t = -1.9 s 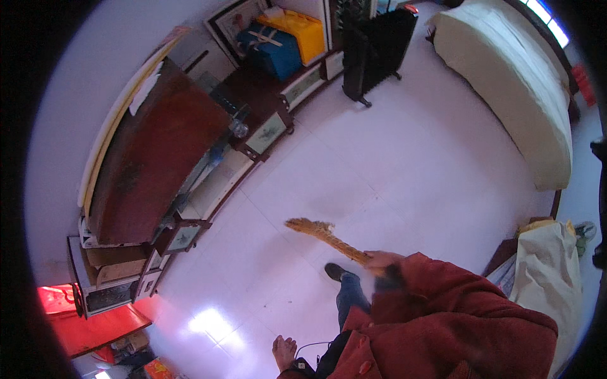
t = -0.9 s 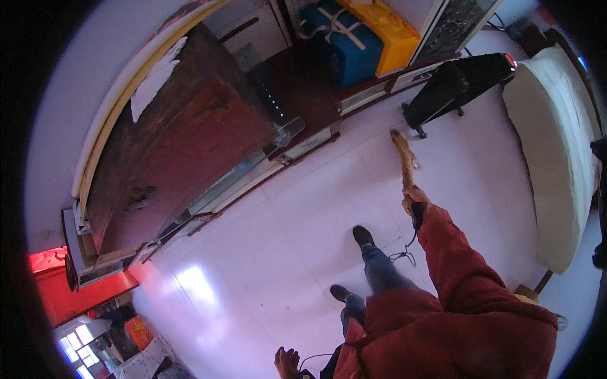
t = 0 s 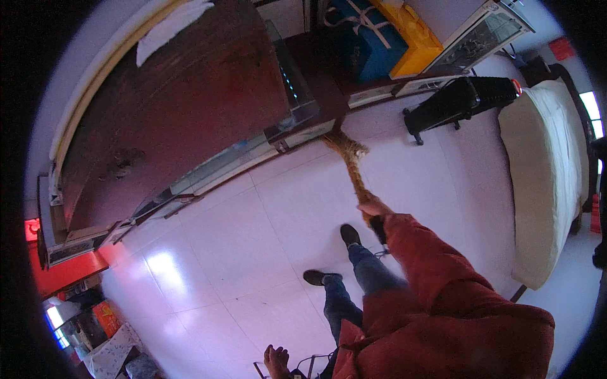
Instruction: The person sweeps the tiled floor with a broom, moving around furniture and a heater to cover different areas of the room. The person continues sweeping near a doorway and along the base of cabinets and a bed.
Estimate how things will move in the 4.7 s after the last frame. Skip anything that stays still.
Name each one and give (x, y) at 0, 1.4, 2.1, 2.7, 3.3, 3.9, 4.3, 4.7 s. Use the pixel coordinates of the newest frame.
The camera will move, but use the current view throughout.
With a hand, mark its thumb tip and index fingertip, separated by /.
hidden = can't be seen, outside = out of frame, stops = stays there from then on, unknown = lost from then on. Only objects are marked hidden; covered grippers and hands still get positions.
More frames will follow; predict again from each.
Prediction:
straw hand broom: (353, 169) (356, 193) (340, 205) (261, 269) (273, 213) (228, 220) (203, 240) (234, 219)
left hand: (271, 349)/(271, 347) (283, 331)/(283, 327) (281, 351)/(282, 347) (276, 364)/(278, 360) (284, 371)/(286, 368) (291, 363)/(294, 360) stops
right hand: (357, 208)/(358, 196) (391, 237)/(388, 220) (360, 241)/(359, 233) (306, 289)/(301, 278) (277, 229)/(286, 236) (239, 251)/(243, 245) (234, 240)/(234, 235) (260, 229)/(262, 225)

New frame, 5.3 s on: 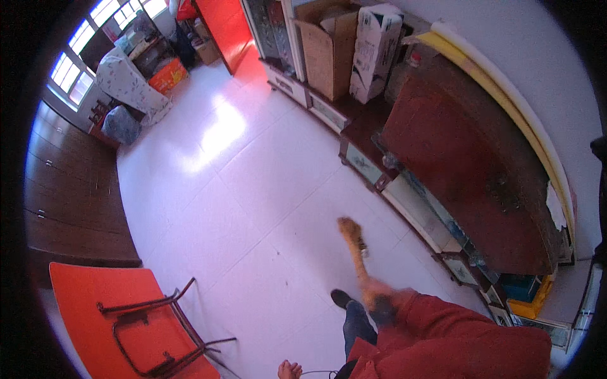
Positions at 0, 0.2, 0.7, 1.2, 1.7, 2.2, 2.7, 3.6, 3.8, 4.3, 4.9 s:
straw hand broom: (357, 252) (337, 243) (384, 231) (320, 222) (351, 193) (293, 238) (336, 301) (293, 305) (308, 327) (261, 270) (283, 340)
left hand: (285, 362)/(285, 361) (281, 361)/(282, 359) (279, 358)/(282, 357) (301, 357)/(302, 356) (313, 360)/(314, 359) (325, 369)/(327, 367) (336, 378)/(339, 375) outside/(353, 377) outside outside outside
right hand: (356, 287)/(358, 282) (358, 270)/(356, 267) (391, 249)/(390, 257) (337, 235)/(338, 236) (359, 210)/(361, 211) (323, 248)/(321, 246) (365, 289)/(362, 290) (325, 292)/(323, 293) (333, 322)/(331, 322) (279, 261)/(282, 261) (302, 335)/(299, 333)

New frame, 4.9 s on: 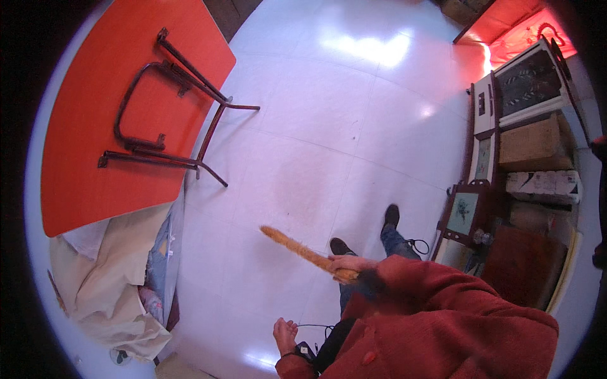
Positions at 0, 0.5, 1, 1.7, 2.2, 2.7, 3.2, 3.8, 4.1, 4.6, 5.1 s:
straw hand broom: (305, 253) (356, 188) (388, 164) (415, 148) (422, 155) (417, 133) (449, 148) (431, 113) (456, 105) (471, 145) (459, 92)
left hand: (281, 320)/(282, 319) (302, 317)/(302, 316) (313, 287)/(310, 288) (336, 265)/(331, 266) (332, 242)/(326, 246) (307, 198)/(302, 203) (301, 166)/(296, 173) (302, 164)/(297, 171) (325, 146)/(318, 153) (336, 132)/(329, 140) (345, 103)/(337, 110)
right hand: (331, 269)/(324, 262) (388, 198)/(382, 201) (415, 197)/(407, 195) (443, 167)/(435, 164) (451, 181)/(440, 176) (439, 158)/(432, 153) (455, 170)/(450, 171) (426, 122)/(423, 126) (466, 129)/(463, 131) (459, 147)/(457, 151) (467, 114)/(460, 114)

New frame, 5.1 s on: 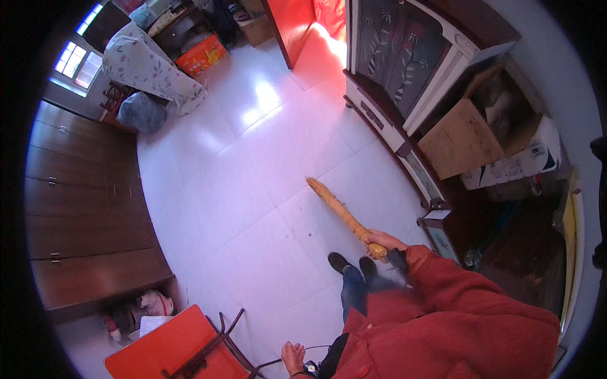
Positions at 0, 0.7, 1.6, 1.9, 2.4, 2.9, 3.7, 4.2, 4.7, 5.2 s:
straw hand broom: (342, 213) (397, 188) (374, 142) (323, 144) (323, 101) (304, 101) (301, 71) (270, 77) (327, 35) (294, 50)
left hand: (287, 343)/(288, 342) (256, 311)/(259, 312) (257, 257)/(260, 262) (245, 245)/(249, 250) (232, 226)/(237, 231) (237, 188)/(241, 197) (222, 166)/(226, 174) (209, 145)/(213, 155) (203, 67)/(203, 74) outside
right hand: (368, 239)/(363, 235) (391, 201)/(390, 208) (374, 164)/(376, 161) (340, 163)/(339, 165) (336, 115)/(335, 118) (322, 112)/(323, 115) (306, 82)/(311, 83) (285, 79)/(290, 83) (320, 43)/(323, 44) (305, 54)/(307, 58)

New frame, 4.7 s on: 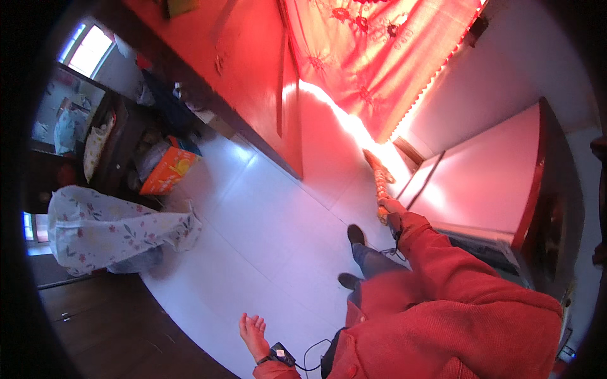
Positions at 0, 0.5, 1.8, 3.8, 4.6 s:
straw hand broom: (380, 184) (332, 205) (384, 176) (388, 157) (399, 99)
red wooden door: (237, 66) (237, 66) (209, 38) (221, 42) (210, 47)
left hand: (247, 319)/(245, 314) (223, 181)/(206, 169) (212, 115)/(194, 105) (178, 116)/(169, 119) (170, 117)/(161, 120)
right hand: (377, 206)/(377, 200) (359, 228)/(356, 221) (385, 193)/(382, 196) (376, 176)/(378, 172) (397, 98)/(395, 96)

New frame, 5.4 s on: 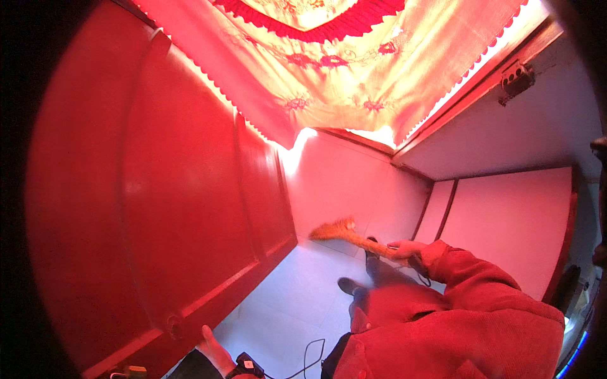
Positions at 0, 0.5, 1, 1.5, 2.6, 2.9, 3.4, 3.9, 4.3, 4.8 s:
straw hand broom: (356, 240) (368, 183) (359, 221) (336, 195) (296, 141) (284, 160) (301, 239) (321, 184) (324, 241) (367, 194)
red wooden door: (166, 194) (168, 213) (186, 244) (177, 246) (155, 217) (158, 227) (157, 245) (151, 257) (157, 253) (176, 213)
left hand: (203, 328)/(188, 322) (216, 335)/(203, 330) (252, 348)/(241, 346) (246, 348)/(234, 349) (206, 346)/(208, 344) (203, 345)/(202, 343) (210, 338)/(200, 337) (209, 330)/(193, 329) (213, 329)/(199, 329) (218, 336)/(206, 335)
right hand: (392, 260)/(387, 246) (379, 202)/(377, 197) (390, 235)/(388, 230) (372, 212)/(370, 203) (329, 156)/(328, 146) (305, 182)/(303, 176) (341, 239)/(335, 232) (349, 206)/(347, 196) (365, 253)/(358, 248) (403, 217)/(397, 210)

